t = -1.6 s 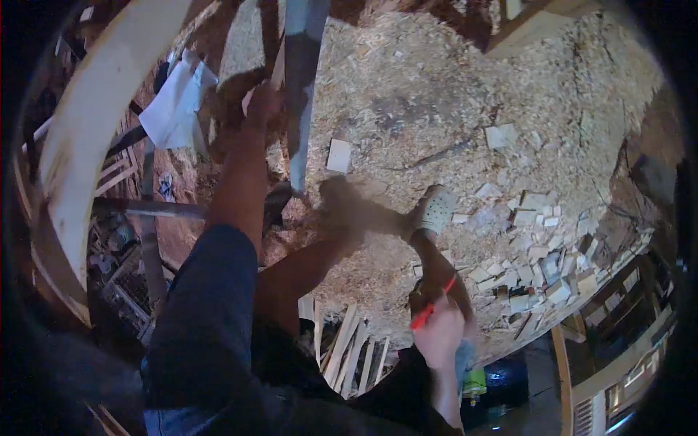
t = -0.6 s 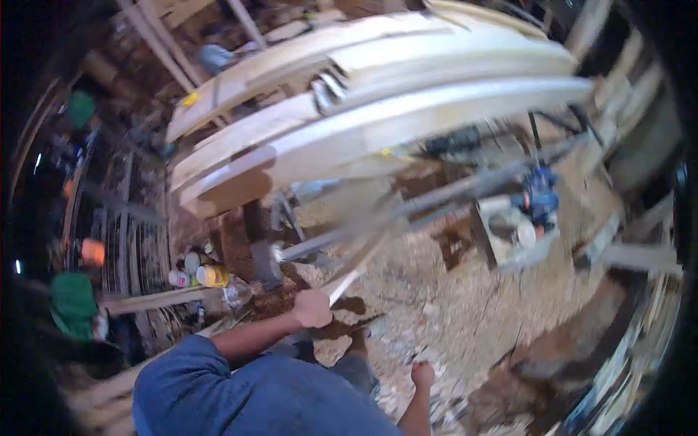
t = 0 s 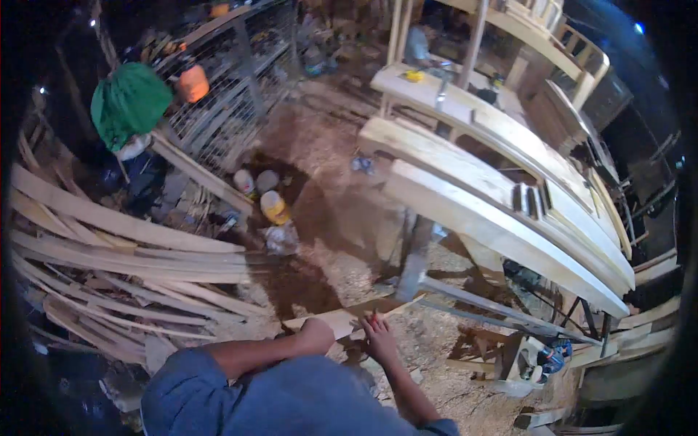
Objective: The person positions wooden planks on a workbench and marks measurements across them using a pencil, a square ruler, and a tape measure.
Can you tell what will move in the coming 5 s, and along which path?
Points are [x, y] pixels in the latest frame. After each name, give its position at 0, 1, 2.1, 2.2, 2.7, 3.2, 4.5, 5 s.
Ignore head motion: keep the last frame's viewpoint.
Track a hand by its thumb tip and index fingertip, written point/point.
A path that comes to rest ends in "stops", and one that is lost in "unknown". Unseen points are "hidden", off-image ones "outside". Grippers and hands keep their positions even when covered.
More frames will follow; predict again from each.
red pencil: [373, 320] [347, 113] [428, 39] [428, 34] outside outside hidden hidden
pale wooden plank: [347, 318] [361, 127] [378, 96] [382, 90] [387, 67] [384, 61] [470, 98] [507, 117]
left hand: [321, 344]/[320, 341] [278, 140]/[277, 135] [361, 56]/[355, 59] [368, 53]/[361, 56] [387, 46]/[386, 53] [399, 47]/[404, 54] [461, 74]/[465, 82] [493, 89]/[491, 91]
right hand: [361, 334]/[366, 320] [322, 106]/[335, 100] [435, 32]/[436, 45] [435, 28]/[439, 39] outside outside [395, 53]/[389, 56] [443, 70]/[436, 73]

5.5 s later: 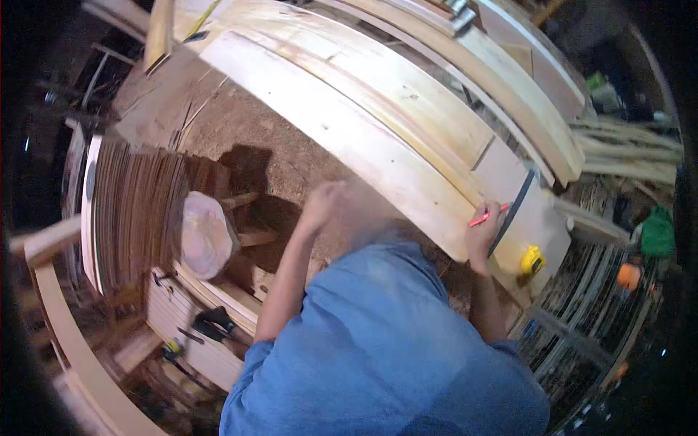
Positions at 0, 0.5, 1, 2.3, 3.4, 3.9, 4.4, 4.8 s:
red pencil: [489, 215] [490, 226] [476, 250] hidden hidden hidden [489, 253] [487, 254]
pale wooden plank: [354, 136] [319, 111] [291, 86] [317, 103] [321, 67] [306, 57] [287, 73] [286, 81]
left hand: [341, 185]/[344, 191] [252, 81]/[250, 91] [213, 35]/[211, 39] [200, 41]/[205, 48] [227, 21]/[223, 16] [215, 18]/[215, 17] [192, 33]/[203, 31] [190, 36]/[202, 33]
right hand: [481, 207]/[485, 204] [492, 218]/[495, 216] [473, 242]/[481, 240] [475, 235]/[479, 235] [510, 180]/[514, 183] [520, 197]/[523, 197] [497, 252]/[496, 248] [490, 256]/[489, 252]

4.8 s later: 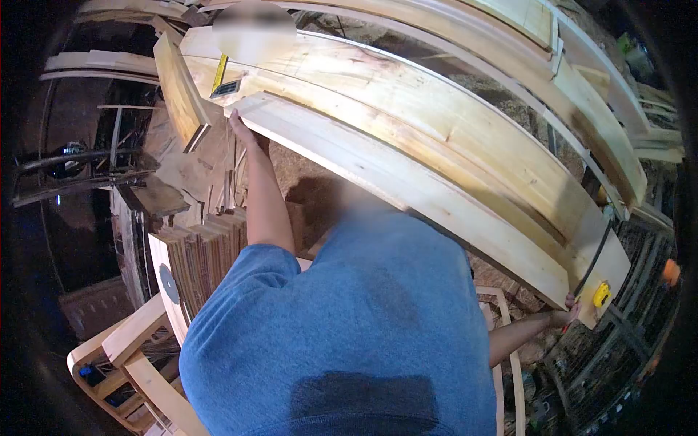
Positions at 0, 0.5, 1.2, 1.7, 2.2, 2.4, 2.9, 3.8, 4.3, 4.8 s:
red pencil: [571, 303] [571, 305] hidden hidden hidden hidden [556, 307] [569, 284] stops
pale wooden plank: [409, 183] [405, 186] [430, 137] [446, 136] [418, 174] [413, 182] [425, 183] [443, 180] [444, 172] [436, 168]
left hand: [233, 110]/[246, 97] [233, 111]/[247, 98] [266, 72]/[264, 79] [273, 84]/[258, 80] [277, 111]/[280, 113] [281, 127]/[286, 126] [322, 145]/[324, 168] [386, 91]/[364, 92] [438, 82]/[430, 72] [431, 148]/[432, 117]
right hand: [573, 306]/[573, 300] [576, 305]/[578, 299] [604, 244]/[599, 248] [605, 237]/[596, 246] [577, 303]/[579, 298] [568, 313]/[570, 310] [553, 302]/[558, 306] [563, 274]/[573, 278] stops

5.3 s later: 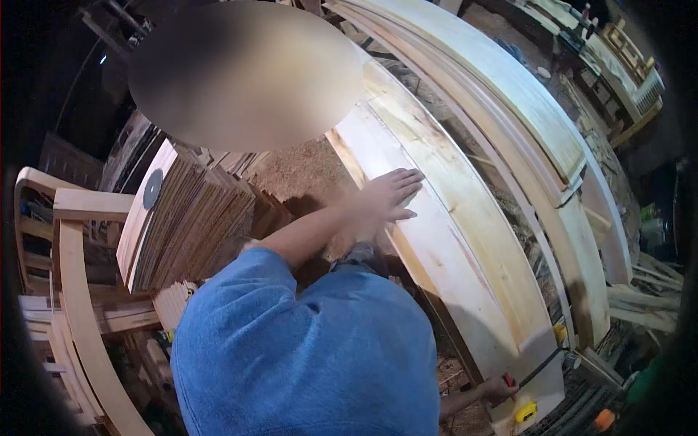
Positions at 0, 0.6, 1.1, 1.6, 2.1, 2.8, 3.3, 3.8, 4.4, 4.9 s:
red pencil: [508, 380] [475, 317] [433, 281] [448, 341] [467, 376] [469, 369] [482, 402] [500, 366] [502, 369] [472, 395]
pale wooden plank: [425, 223] [414, 238] stops
yellow square ruler: [317, 60] [317, 60] [370, 56] [493, 308] [502, 341] stops
left hand: [412, 213]/[419, 183] [320, 91]/[324, 79] [347, 74]/[352, 62] [427, 299]/[453, 295] [454, 356]/[481, 351] stops
right hand: [510, 376]/[513, 378] [477, 300]/[481, 301] [445, 267]/[441, 265] [451, 323]/[447, 316] [469, 365]/[458, 368] [467, 362]/[461, 363] [492, 395]/[489, 388] [503, 363]/[511, 359] [506, 363]/[513, 357] [476, 392]/[482, 387]

